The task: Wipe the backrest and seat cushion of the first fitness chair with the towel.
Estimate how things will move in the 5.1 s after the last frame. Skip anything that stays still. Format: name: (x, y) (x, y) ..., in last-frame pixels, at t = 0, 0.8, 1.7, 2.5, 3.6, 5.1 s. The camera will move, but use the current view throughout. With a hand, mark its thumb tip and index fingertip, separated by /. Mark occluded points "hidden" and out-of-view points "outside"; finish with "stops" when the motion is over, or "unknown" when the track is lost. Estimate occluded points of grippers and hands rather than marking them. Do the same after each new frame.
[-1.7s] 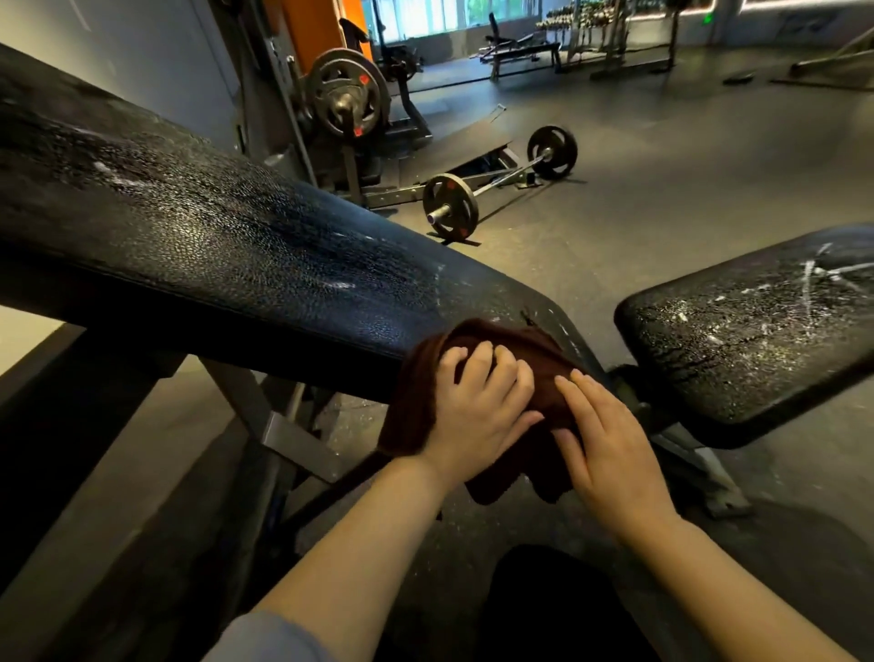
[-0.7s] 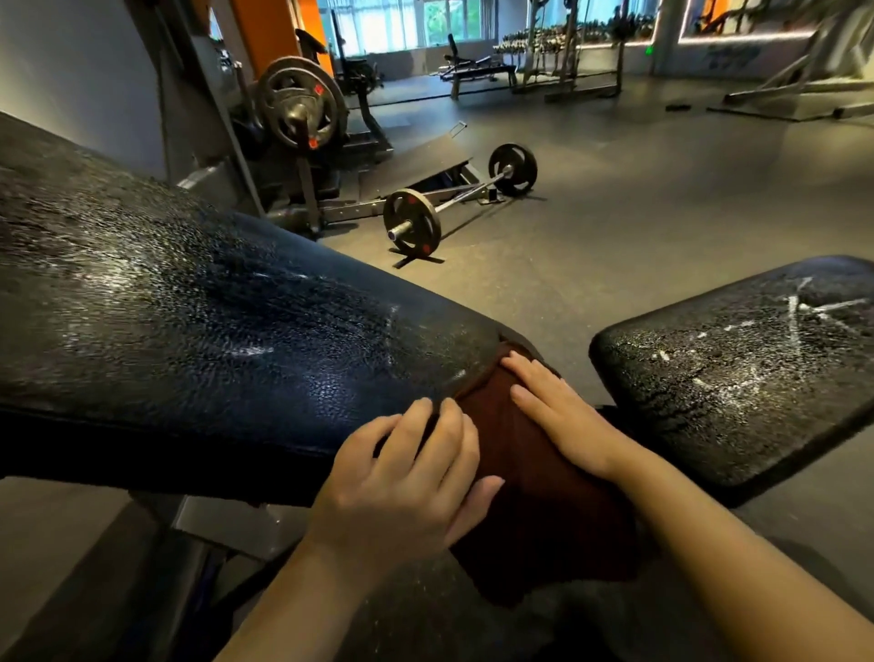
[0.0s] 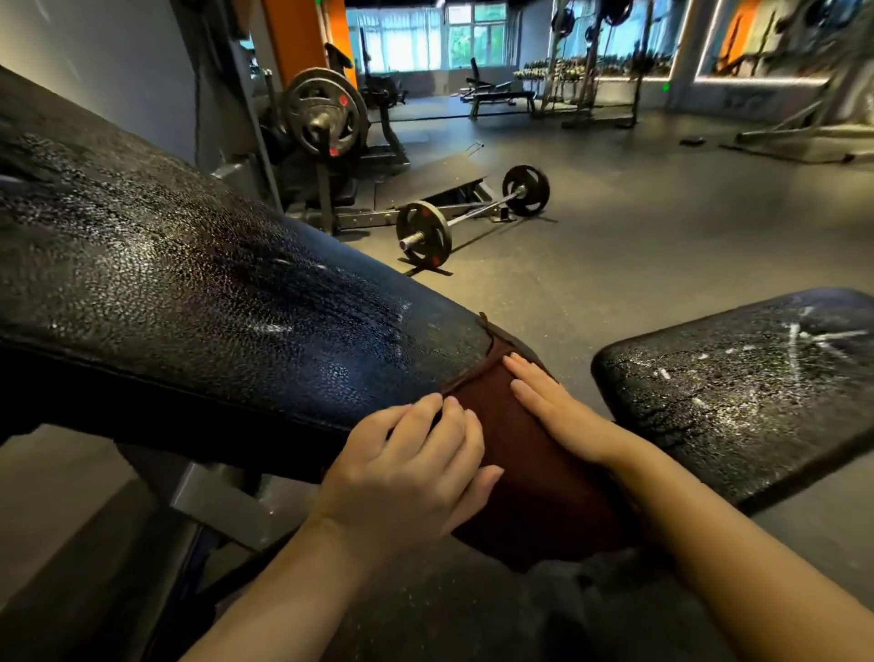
dark brown towel: (533, 457) (519, 463) (509, 444) (541, 448) (527, 454) (531, 431)
left hand: (488, 450)/(460, 406) (485, 451)/(466, 421) (482, 432)/(471, 413) (559, 450)/(511, 422) (448, 465)/(415, 426) (532, 448)/(505, 393)
right hand: (500, 376)/(492, 350) (468, 366)/(489, 346) (485, 369)/(481, 331) (514, 385)/(504, 348) (447, 417)/(418, 360) (494, 344)/(473, 309)

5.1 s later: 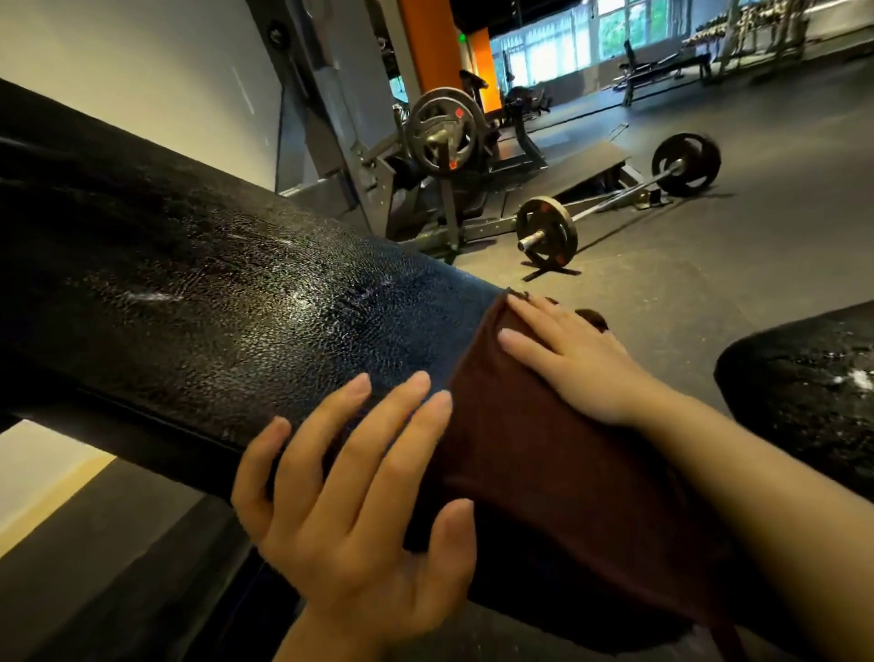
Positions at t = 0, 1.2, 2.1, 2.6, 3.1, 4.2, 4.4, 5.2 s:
dark brown towel: (574, 457) (507, 523) (518, 588) (466, 453) (457, 380) (333, 367) (300, 292) (263, 235)
left hand: (452, 474)/(443, 385) (313, 365)/(324, 304) (305, 373)/(319, 357) (259, 345)/(244, 319) (262, 361)/(255, 325) (103, 336)/(138, 294) (102, 328)/(160, 301) outside
right hand: (499, 326)/(504, 288) (377, 397)/(379, 328) (462, 594)/(414, 462) (329, 387)/(287, 330) (319, 252)/(337, 208) (165, 246)/(158, 203) (143, 199)/(143, 162) (211, 230)/(256, 211)

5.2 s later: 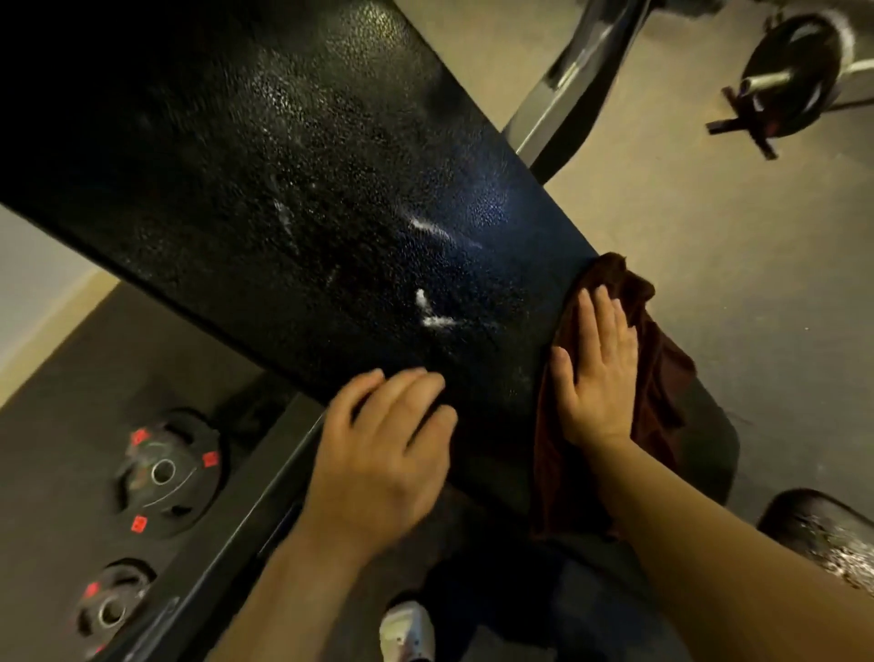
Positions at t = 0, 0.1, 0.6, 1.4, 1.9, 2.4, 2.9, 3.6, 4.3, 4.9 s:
dark brown towel: (608, 403) (610, 401) (617, 389) (618, 394) (613, 388) (613, 388) (618, 385) (594, 361) (586, 353) (497, 253)
left hand: (432, 414)/(438, 403) (393, 353)/(393, 332) (359, 310)/(343, 272) (375, 388)/(302, 408) (406, 375)/(352, 351) (289, 232)/(265, 204) (300, 209)/(182, 121) (263, 210)/(200, 124) (259, 207)/(187, 121) (251, 212)/(193, 132)
right hand: (557, 342)/(585, 292) (560, 341)/(588, 294) (559, 340)/(589, 293) (557, 344)/(586, 298) (561, 346)/(586, 298) (558, 348)/(588, 295) (557, 348)/(586, 296) (504, 317)/(527, 259) (534, 325)/(548, 264) (359, 202)/(383, 129)

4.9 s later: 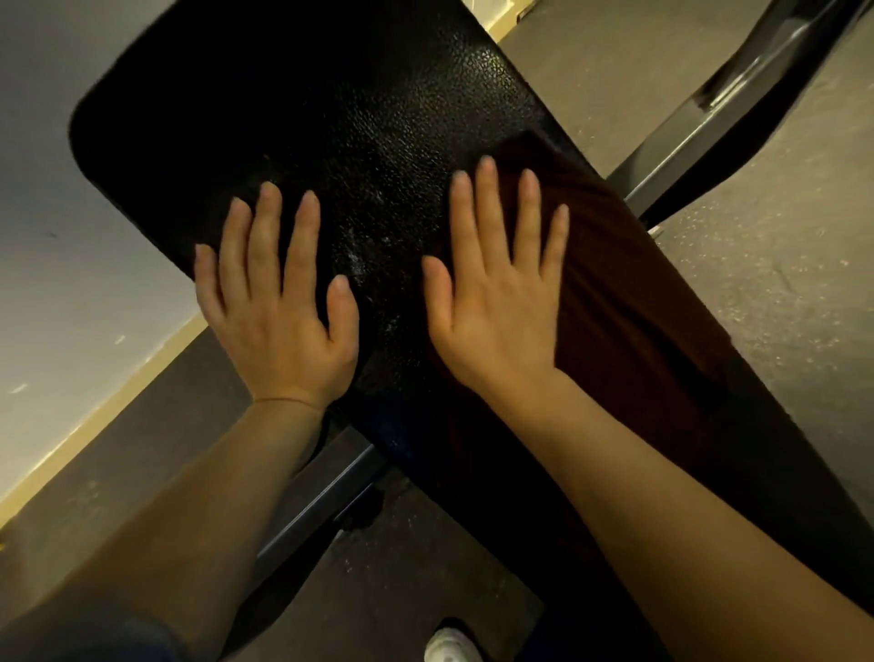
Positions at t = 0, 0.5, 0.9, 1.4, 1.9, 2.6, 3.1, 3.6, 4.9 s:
dark brown towel: (574, 321) (605, 384) (690, 474) (618, 381) (713, 528) (641, 493) (700, 589) (713, 606) (742, 651)
left hand: (330, 263)/(292, 192) (330, 265)/(294, 192) (330, 265)/(295, 193) (331, 264)/(297, 192) (331, 267)/(299, 193) (329, 270)/(297, 192) (386, 317)/(373, 240) (577, 543)/(606, 483) (568, 535)/(609, 480)
right hand: (432, 256)/(469, 181) (512, 374)/(528, 304) (669, 406)/(717, 361) (505, 341)/(530, 271) (708, 473)/(759, 435) (544, 451)/(564, 389) (650, 530)/(697, 487) (651, 541)/(706, 496) (653, 590)/(699, 540)

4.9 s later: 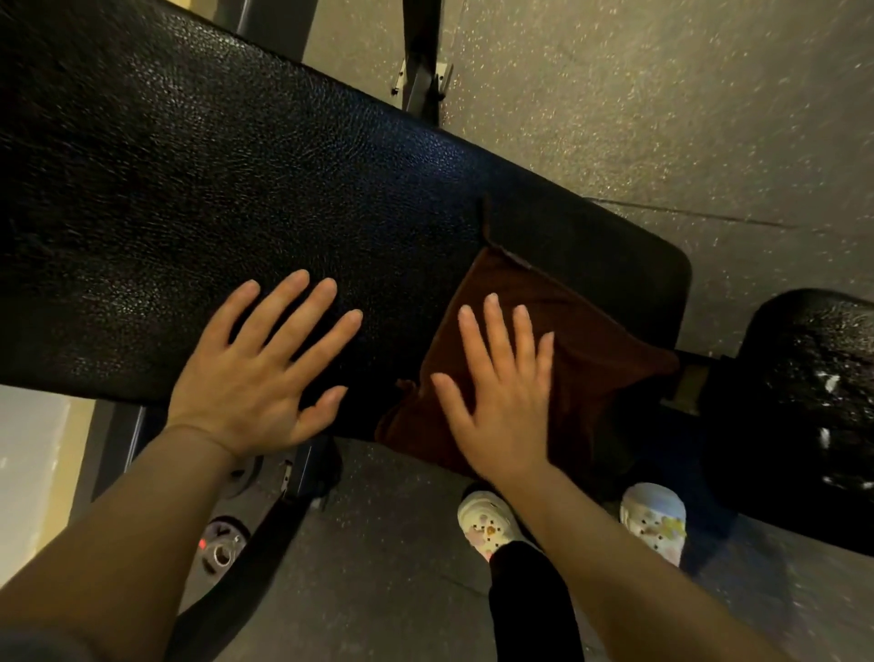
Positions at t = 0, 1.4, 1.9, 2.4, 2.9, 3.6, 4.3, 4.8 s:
dark brown towel: (526, 375) (585, 343) (530, 317) (500, 285) (384, 287) outside outside outside
left hand: (339, 368)/(347, 297) (340, 370)/(348, 300) (337, 373)/(348, 303) (341, 370)/(349, 301) (270, 350)/(264, 300) outside outside outside
right hand: (437, 371)/(465, 308) (504, 308)/(527, 248) (425, 284)/(442, 217) (397, 257)/(408, 187) (282, 340)/(263, 266) outside outside outside

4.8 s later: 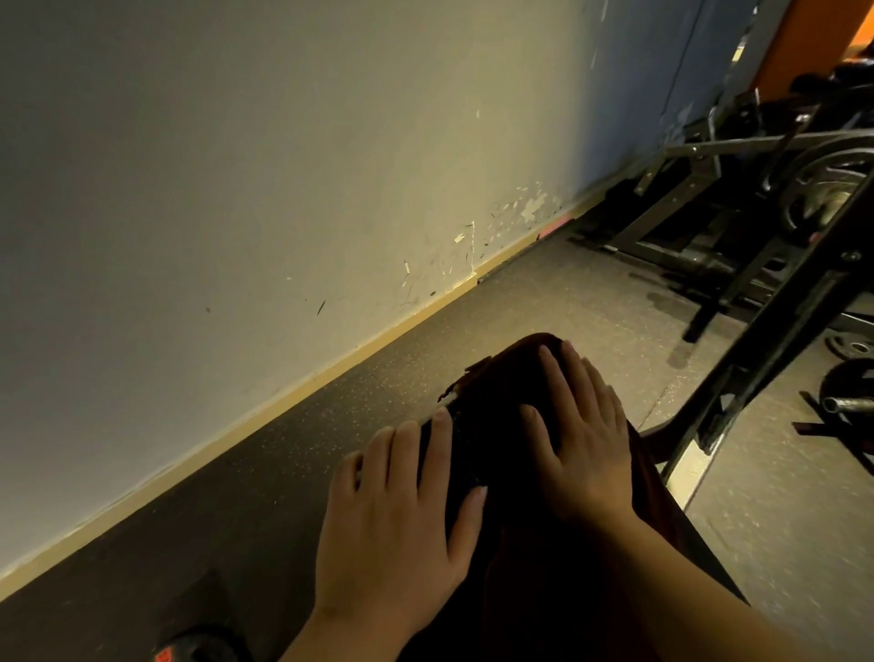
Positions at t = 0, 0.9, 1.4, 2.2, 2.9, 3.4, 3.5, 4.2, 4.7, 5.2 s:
dark brown towel: (560, 478) (622, 536) (581, 497) (596, 508) (584, 484) (692, 597) (683, 597) (564, 567) (487, 570) (512, 617)
left hand: (470, 483)/(428, 421) (452, 485)/(432, 415) (448, 481)/(429, 416) (443, 481)/(426, 418) (444, 483)/(425, 421) (445, 479)/(430, 415) (447, 477)/(433, 416) (422, 491)/(417, 448) outside/(320, 641) (326, 633)/(341, 591)
right hand: (529, 406)/(544, 343) (554, 512)/(568, 437) (538, 480)/(542, 409) (533, 491)/(531, 418) (489, 417)/(501, 350) (635, 574)/(640, 499) (615, 559)/(627, 486) (426, 574)/(454, 485) (331, 553)/(352, 474) (353, 643)/(376, 534)

